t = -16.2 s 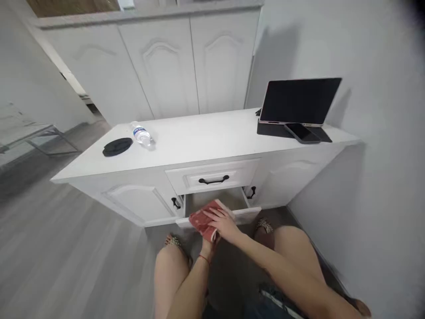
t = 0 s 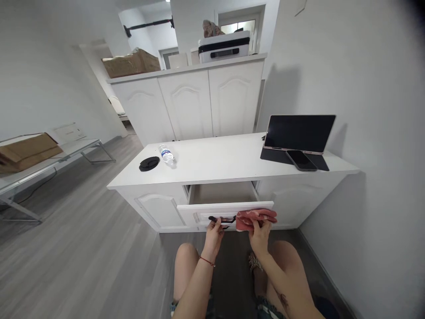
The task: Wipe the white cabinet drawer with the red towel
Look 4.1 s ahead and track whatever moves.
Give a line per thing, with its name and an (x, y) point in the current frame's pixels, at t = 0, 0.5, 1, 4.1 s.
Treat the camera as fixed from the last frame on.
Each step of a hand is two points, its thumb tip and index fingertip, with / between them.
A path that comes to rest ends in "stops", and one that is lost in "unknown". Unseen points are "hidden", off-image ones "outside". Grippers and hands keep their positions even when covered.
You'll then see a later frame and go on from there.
red towel: (255, 218) (231, 226) (200, 219) (271, 251)
left hand: (221, 217)/(221, 221) (209, 240)/(204, 238) (205, 249)/(200, 251) (219, 252)/(219, 250)
right hand: (252, 228)/(249, 216) (227, 223)/(231, 222) (207, 219)/(206, 213) (280, 249)/(281, 244)

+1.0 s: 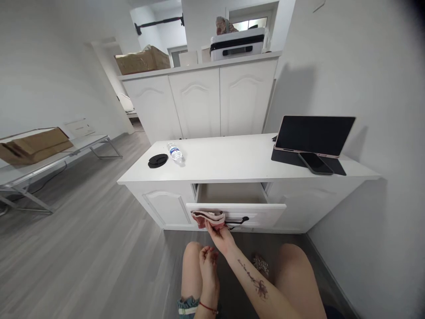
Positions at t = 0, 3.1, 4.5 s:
red towel: (208, 218) (282, 255) (281, 252)
left hand: (213, 248)/(208, 250) (227, 252)/(226, 250) (226, 226)/(225, 214)
right hand: (215, 219)/(214, 212) (292, 253)/(291, 249) (286, 248)/(290, 248)

